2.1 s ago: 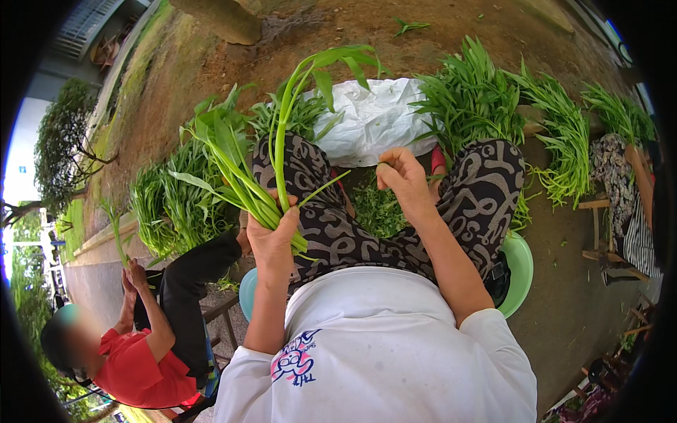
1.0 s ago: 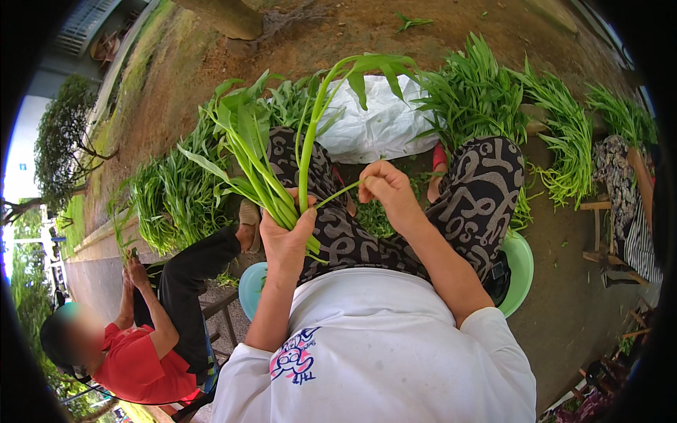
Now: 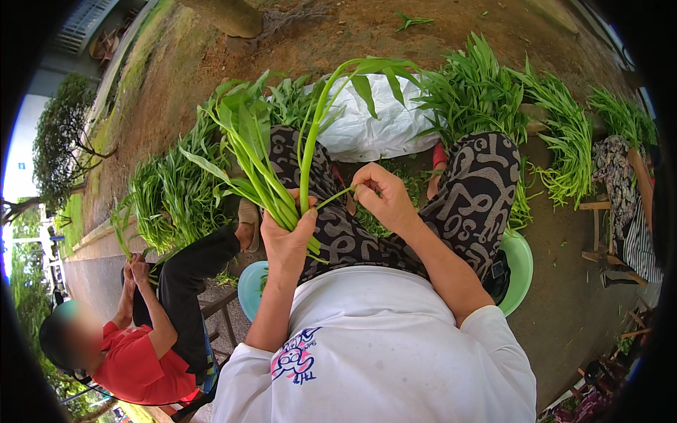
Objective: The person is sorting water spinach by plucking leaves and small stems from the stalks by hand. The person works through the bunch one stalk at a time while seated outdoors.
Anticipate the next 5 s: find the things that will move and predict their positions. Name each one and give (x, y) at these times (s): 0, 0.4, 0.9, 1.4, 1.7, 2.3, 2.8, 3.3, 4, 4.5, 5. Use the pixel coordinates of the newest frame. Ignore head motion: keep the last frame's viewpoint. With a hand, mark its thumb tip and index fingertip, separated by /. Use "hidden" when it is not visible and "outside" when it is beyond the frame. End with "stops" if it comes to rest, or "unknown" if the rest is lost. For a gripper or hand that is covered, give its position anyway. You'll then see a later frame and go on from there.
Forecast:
long curved water spinach stalk: (315, 124) (310, 125) (314, 126) (321, 126) (321, 126) (323, 127) (327, 127) stops
left hand: (313, 210)/(301, 194) (308, 210)/(296, 195) (312, 212)/(299, 196) (316, 212)/(303, 195) (314, 212)/(302, 195) (317, 213)/(304, 196) (319, 212)/(305, 193) (319, 211)/(305, 192) (322, 213)/(309, 193) stops
right hand: (361, 191)/(359, 189) (366, 180)/(366, 169) (356, 192)/(351, 187) (357, 193)/(357, 191) (361, 188)/(359, 184) (356, 198)/(350, 190) (356, 199)/(354, 196) (365, 182)/(363, 179) (356, 198)/(353, 190) (362, 191)/(359, 188) (354, 200)/(350, 191)

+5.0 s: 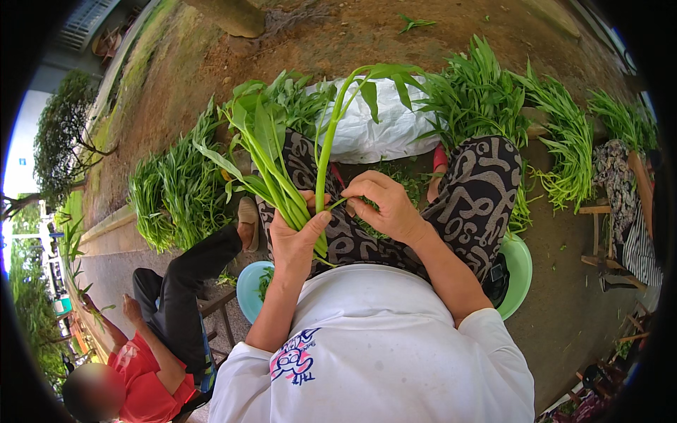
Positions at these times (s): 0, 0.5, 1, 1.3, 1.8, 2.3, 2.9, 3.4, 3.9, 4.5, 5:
long curved water spinach stalk: (332, 126) (342, 129) (342, 128) (344, 129) (349, 131) (344, 128) (354, 131) (356, 131) (356, 129) (348, 130) (359, 132)
right hand: (355, 202)/(350, 192) (359, 202)/(359, 197) (363, 191)/(362, 191) (353, 202)/(356, 195) (355, 208)/(355, 202) (361, 196)/(362, 188) (355, 205)/(354, 198) (357, 210)/(354, 203) (361, 196)/(362, 196) (349, 209)/(348, 199) (349, 211)/(348, 203)

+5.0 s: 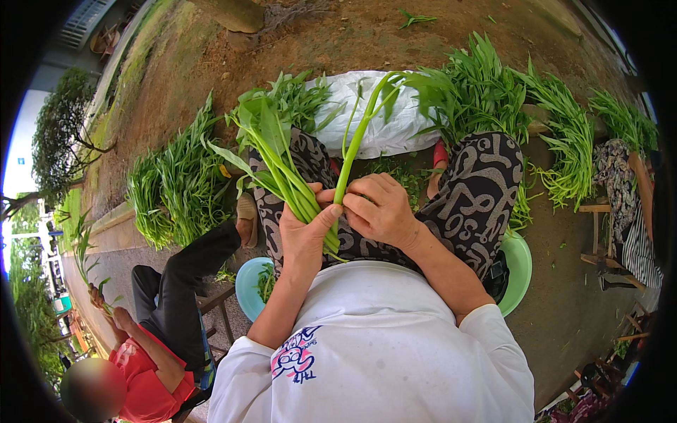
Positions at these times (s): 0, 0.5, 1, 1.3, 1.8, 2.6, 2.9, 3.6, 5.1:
bunch of water spinach: (279, 166) (282, 166) (245, 164) (181, 167) (233, 172) (209, 170) (220, 142) (311, 135) (273, 146)
long curved water spinach stalk: (361, 127) (368, 128) (318, 125) (223, 104) (276, 140) hidden hidden hidden hidden
left hand: (336, 207)/(318, 187) (339, 210)/(320, 188) (300, 198)/(281, 179) (224, 171)/(210, 162) (278, 189)/(268, 186) (251, 185)/(241, 179) (270, 174)/(258, 157) (347, 186)/(338, 159) (338, 183)/(338, 168)
right hand: (349, 207)/(349, 199) (348, 207)/(335, 204) (366, 185)/(362, 169) (365, 186)/(360, 172) (378, 179)/(378, 172) (368, 186)/(367, 179) (364, 190)/(360, 184) (350, 200)/(344, 187) (355, 191)/(352, 179)

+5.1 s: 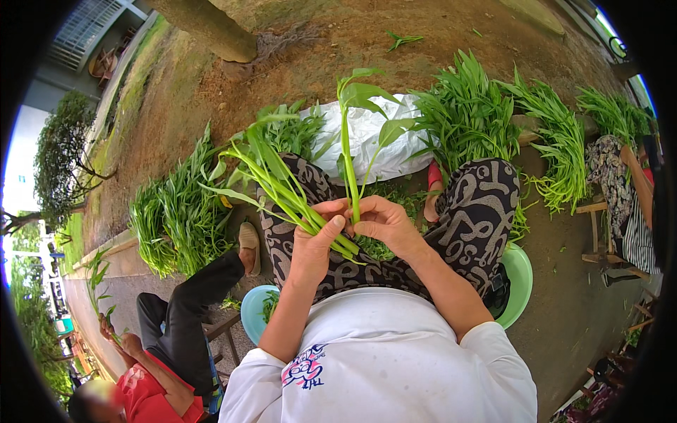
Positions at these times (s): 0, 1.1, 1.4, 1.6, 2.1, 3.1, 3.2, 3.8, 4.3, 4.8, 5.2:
bunch of water spinach: (277, 186) (272, 173) (268, 183) (249, 183) (207, 192) (193, 190) (194, 189) (203, 189) (196, 186) stops
water spinach stalk with broad leaves: (346, 143) (338, 150) (308, 149) (284, 148) (220, 147) (203, 144) (203, 143) (218, 141) (213, 139) stops
left hand: (341, 219)/(340, 204) (330, 225)/(326, 206) (316, 217)/(318, 207) (299, 213)/(299, 202) (258, 211)/(257, 203) (245, 211)/(245, 204) (246, 211)/(245, 204) (257, 214)/(257, 205) stops
right hand: (357, 225)/(354, 214) (404, 175)/(389, 161) (409, 173)/(399, 167) (399, 179)/(395, 171) (388, 186)/(385, 179) (394, 179)/(390, 179) (393, 180)/(389, 180) (379, 191)/(378, 175) (384, 188)/(381, 180) (384, 188)/(386, 167) (378, 191)/(379, 169)

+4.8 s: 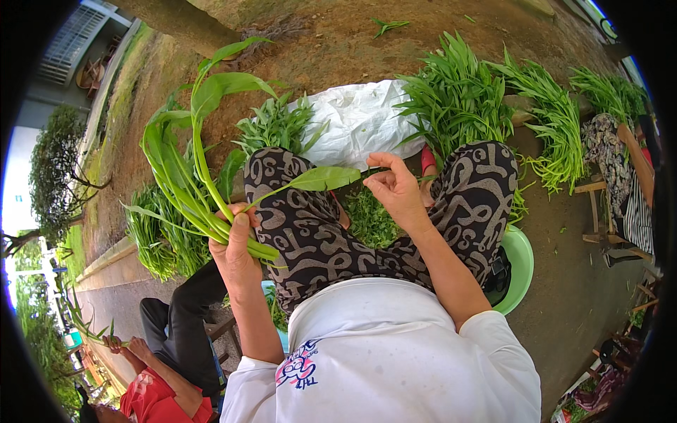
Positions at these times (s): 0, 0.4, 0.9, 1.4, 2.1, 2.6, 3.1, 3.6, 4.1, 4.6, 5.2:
water spinach stalk with broad leaves: (197, 139) (198, 139) (193, 138) (192, 141) (192, 138) (193, 138) (191, 138) (203, 137) (214, 134) (202, 136) (205, 135)
left hand: (243, 217)/(240, 208) (243, 217)/(241, 209) (239, 218)/(239, 211) (241, 217)/(238, 210) (239, 215)/(238, 208) (241, 216)/(240, 209) (240, 216)/(238, 210) (250, 219)/(247, 212) (260, 221)/(257, 213) (250, 222)/(247, 215) unknown
right hand: (371, 181)/(372, 160) (365, 185)/(365, 162) (371, 181)/(368, 176) (381, 176)/(374, 181) (369, 181)/(366, 166) (364, 190)/(356, 175) (362, 193)/(356, 182) (373, 184)/(368, 180) (385, 170)/(381, 168) (377, 174)/(370, 170) (365, 186)/(362, 174)

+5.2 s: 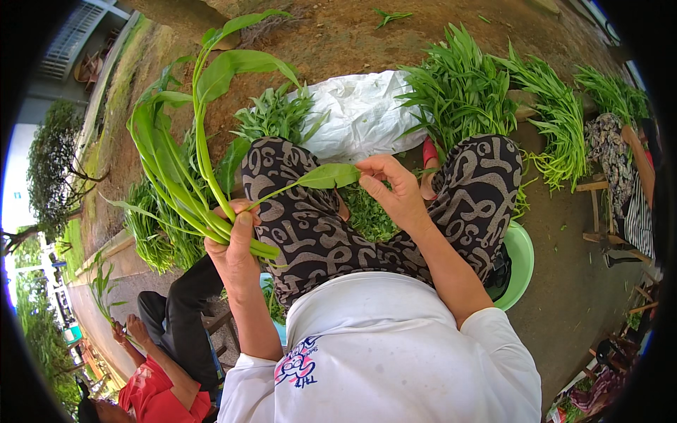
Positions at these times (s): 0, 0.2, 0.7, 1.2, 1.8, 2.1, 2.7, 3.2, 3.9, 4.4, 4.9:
bunch of water spinach: (172, 183) (173, 182) (174, 183) (174, 181) (177, 181) (179, 180) (188, 179) (200, 177) (188, 179) (194, 180) (201, 180)
water spinach stalk with broad leaves: (198, 125) (199, 125) (204, 125) (204, 124) (212, 125) (213, 125) (233, 128) (248, 128) (233, 127) (242, 128) (258, 130)
right hand: (364, 180)/(361, 167) (361, 186)/(359, 171) (365, 184)/(365, 178) (378, 168)/(376, 172) (365, 178)/(361, 165) (358, 191)/(352, 173) (365, 189)/(363, 184) (380, 172)/(375, 172) (366, 181)/(361, 167) (360, 191)/(357, 180) (364, 191)/(360, 185)

